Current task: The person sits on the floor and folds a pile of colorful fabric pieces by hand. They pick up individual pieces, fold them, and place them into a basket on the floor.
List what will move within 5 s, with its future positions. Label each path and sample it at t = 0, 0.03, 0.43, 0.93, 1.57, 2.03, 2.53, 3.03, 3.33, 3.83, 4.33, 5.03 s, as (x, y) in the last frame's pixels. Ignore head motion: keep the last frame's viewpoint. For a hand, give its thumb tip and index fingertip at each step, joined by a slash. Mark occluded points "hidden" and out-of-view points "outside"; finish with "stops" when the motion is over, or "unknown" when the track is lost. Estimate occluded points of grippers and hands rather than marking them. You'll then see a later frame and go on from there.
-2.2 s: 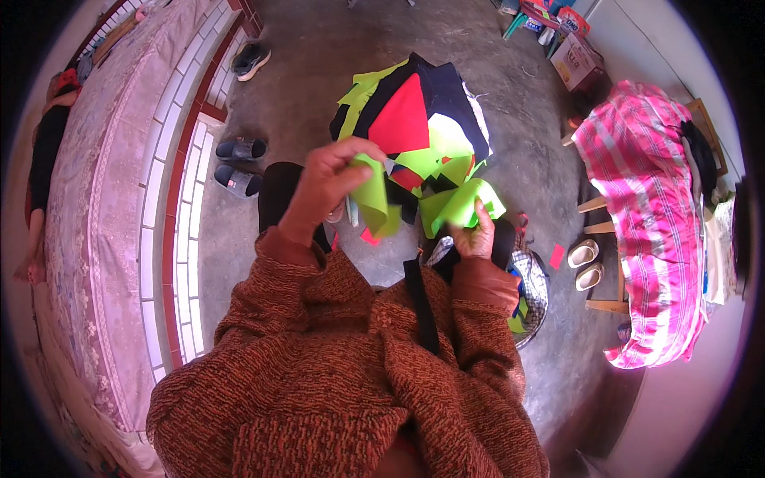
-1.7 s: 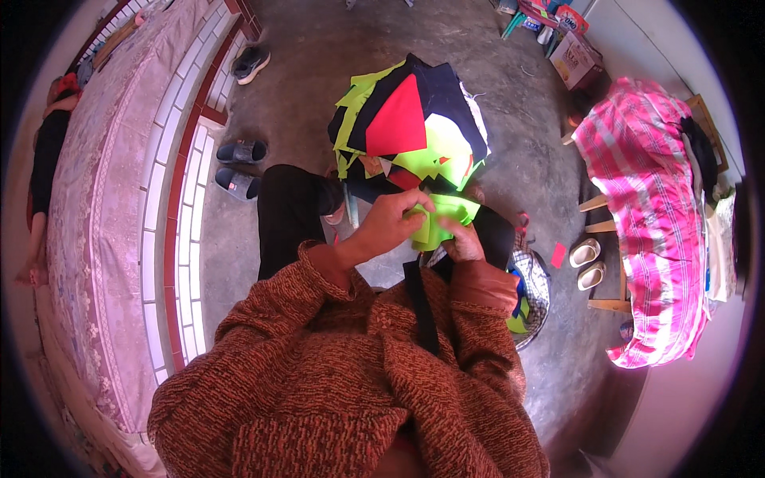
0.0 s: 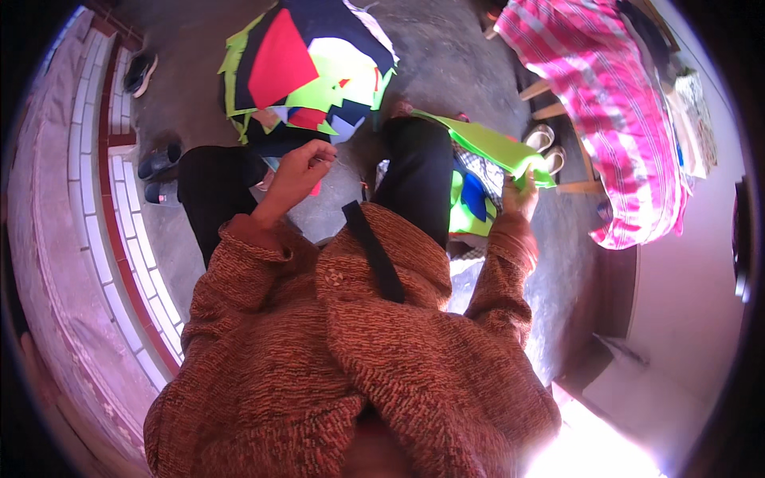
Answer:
folded neon green fabric bundle: (496, 148) (499, 154) (464, 212) (471, 209) (464, 216) (464, 216) hidden hidden hidden hidden hidden hidden
left hand: (327, 165)/(332, 153) (327, 164)/(332, 153) (328, 170)/(332, 161) (328, 172)/(333, 164) (326, 174)/(330, 163) (313, 158)/(315, 150) (295, 155)/(298, 145) (307, 188)/(306, 181) (301, 203)/(295, 196) (314, 213)/(309, 212) (322, 229)/(319, 230) (319, 220)/(318, 221)
right hand: (529, 169)/(530, 160) (528, 174)/(529, 166) (469, 241)/(468, 237) (490, 206)/(490, 202) (454, 242)/(451, 238) (445, 233)/(449, 229) (464, 201)/(463, 198) (418, 177)/(428, 143) (420, 178)/(427, 144) (424, 173)/(437, 150) (430, 182)/(443, 161) (426, 191)/(440, 169)

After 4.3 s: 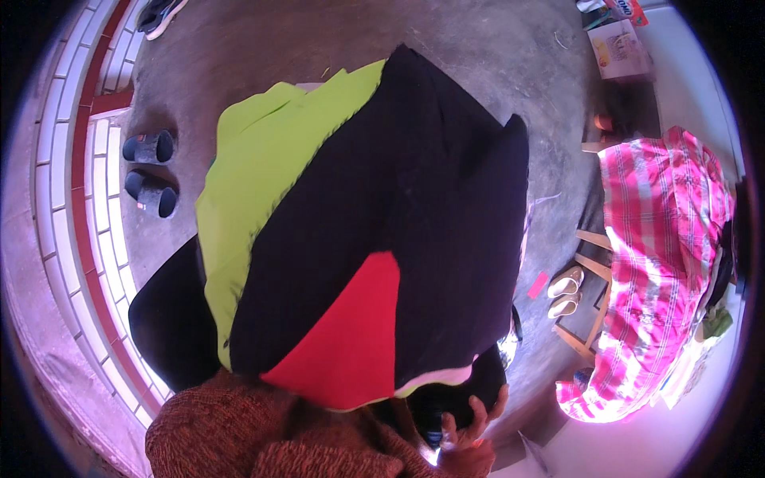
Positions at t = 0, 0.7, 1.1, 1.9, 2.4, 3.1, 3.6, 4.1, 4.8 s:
small red fabric rectangle: hidden hidden hidden (381, 396) (408, 356) (410, 344) (398, 347) (389, 356) (401, 361)
red triangular fabric piece: (347, 344) (347, 344) (347, 344) (347, 344) (347, 344) (347, 344) (285, 322) (230, 446) (400, 381)
left hand: (315, 308)/(311, 304) (315, 292)/(314, 289) (366, 336)/(370, 337) (362, 437)/(388, 421) (363, 391)/(373, 371) (352, 348)/(351, 357) (230, 337)/(238, 328) (158, 442)/(163, 442) (360, 393)/(369, 388)
right hand: (446, 415)/(470, 402) (438, 411)/(463, 397) (436, 399)/(460, 386) (430, 409)/(374, 367) (434, 370)/(421, 345) (436, 359)/(410, 342) (428, 364)/(400, 343) (430, 371)/(391, 354) (451, 382)/(426, 336)

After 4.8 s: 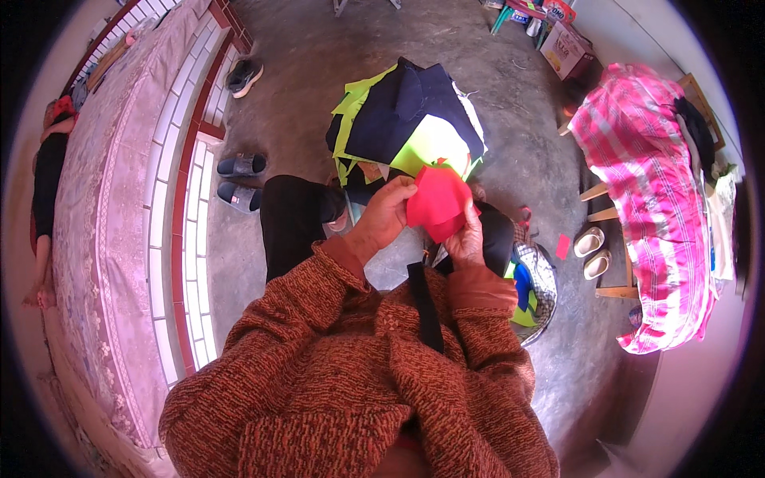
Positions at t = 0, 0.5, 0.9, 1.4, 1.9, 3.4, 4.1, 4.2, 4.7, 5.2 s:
red triangular fabric piece: (438, 198) (446, 202) (446, 207) (446, 207) (448, 207) (450, 208) (450, 208) (450, 207) (450, 208) (440, 213)
navy fabric with lilac patch: (400, 105) (400, 105) (400, 105) (408, 97) (414, 92) (418, 98) (393, 81) (380, 89) (370, 145) (430, 148)
left hand: (411, 186)/(417, 183) (411, 184)/(406, 178) (397, 160)/(391, 146) (383, 142)/(376, 138) (378, 124)/(371, 122) (439, 153)/(449, 102) (359, 85)/(356, 65) (350, 107)/(348, 86) (362, 161)/(368, 146) (422, 170)/(430, 151)

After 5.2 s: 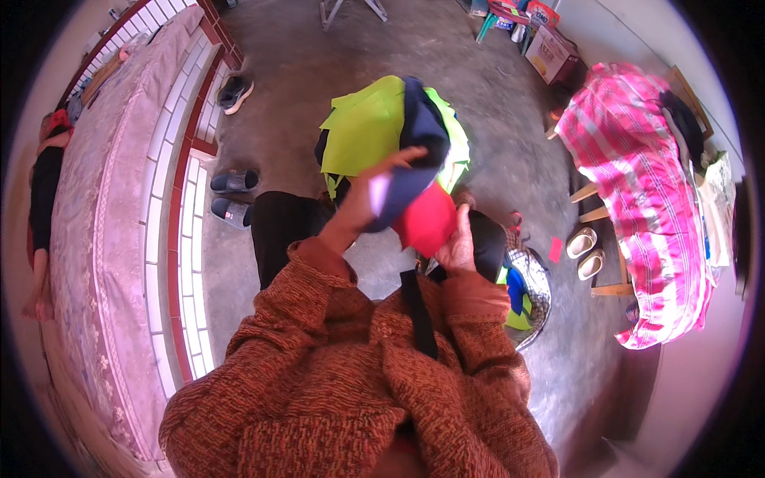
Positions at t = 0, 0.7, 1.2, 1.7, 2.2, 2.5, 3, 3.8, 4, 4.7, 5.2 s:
navy fabric with lilac patch: (412, 158) (490, 221) (575, 288) (518, 290) stops
neon green fabric panel: (356, 141) (356, 141) (356, 141) (356, 141) (356, 141) (356, 141) (356, 141) (366, 153) (366, 153) (377, 154) (424, 194)
left hand: (406, 180)/(413, 161) (422, 251)/(425, 237) (413, 243)/(417, 236) (412, 243)/(416, 239) (395, 209)/(399, 204) (362, 188)/(363, 181) (346, 179)/(338, 162) (342, 150)/(334, 152) (336, 152)/(329, 157) (367, 186)/(350, 186) (419, 238)/(414, 229)
right hand: (468, 206)/(433, 193) (511, 224)/(513, 209) (574, 299)/(577, 290) (489, 321)/(494, 316) (478, 317)/(488, 311) (525, 265)/(531, 257) (450, 170)/(437, 160) (424, 198)/(406, 190) (425, 200)/(406, 193) (441, 202)/(412, 184) (436, 201)/(422, 189)

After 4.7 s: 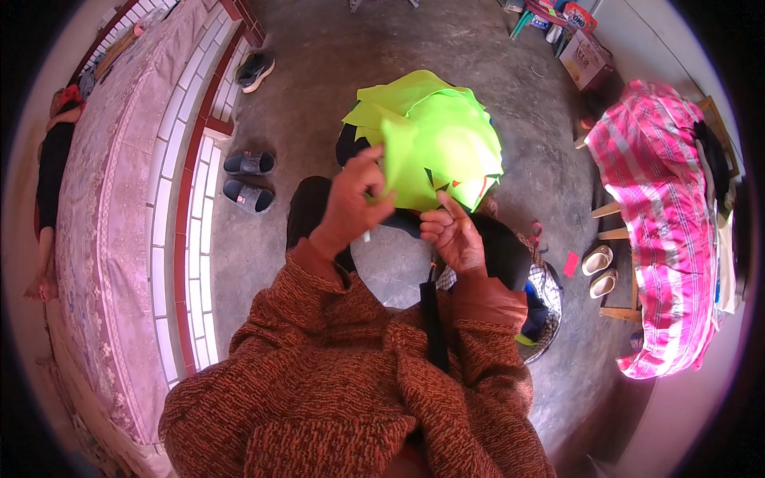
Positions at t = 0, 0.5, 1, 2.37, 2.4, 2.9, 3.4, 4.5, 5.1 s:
neon green fabric panel: (409, 165) (452, 209) (441, 226) (441, 220) (439, 220) (432, 240) (445, 260) (442, 255) (446, 253)
large neon green fabric piece: (445, 129) (445, 129) (445, 129) (438, 129) (438, 130) (432, 144) (432, 181) (439, 204) (436, 204)
left hand: (393, 197)/(375, 195) (442, 255)/(438, 246) (392, 132)/(386, 116) (412, 143)/(411, 135) (413, 143)/(412, 135) (426, 187)/(426, 180) (441, 239)/(441, 233) (444, 156)/(442, 141) (444, 117)/(450, 109)
right hand: (469, 220)/(439, 193) (464, 216)/(449, 198) (464, 217)/(446, 201) (480, 202)/(454, 188) (477, 202)/(451, 189) (466, 202)/(442, 192) (488, 206)/(463, 189) (451, 220)/(450, 199) (451, 219)/(447, 202)

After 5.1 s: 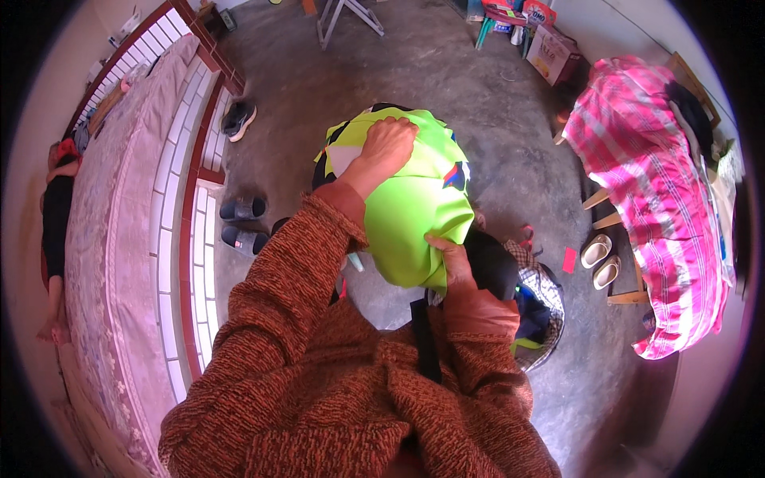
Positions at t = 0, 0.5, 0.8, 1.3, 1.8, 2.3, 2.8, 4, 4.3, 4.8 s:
neon green fabric panel: (428, 270) (427, 270) (427, 271) (433, 276) (432, 274) (435, 269) (566, 252) hidden hidden hidden
large neon green fabric piece: (416, 225) (412, 223) (418, 226) (437, 240) (442, 233) (433, 234) (567, 245) hidden hidden hidden
narrow neon green fabric piece: (406, 122) (404, 133) (393, 148) (403, 182) (401, 199) (403, 208) (546, 230) hidden hidden hidden
left hand: (406, 141)/(410, 132) (402, 139)/(401, 134) (409, 165)/(402, 160) (428, 235)/(430, 227) (418, 259)/(419, 250) (391, 251)/(386, 229) (389, 256)/(392, 247) (377, 289)/(371, 282) (383, 288)/(376, 285) (398, 282)/(391, 283)
right hand: (427, 237)/(423, 221) (431, 232)/(425, 220) (432, 230)/(426, 217) (471, 217)/(440, 203) (433, 235)/(420, 222) (444, 236)/(434, 226) (590, 255)/(582, 236) (477, 304)/(494, 274) (475, 301)/(485, 282) (480, 303)/(491, 290)

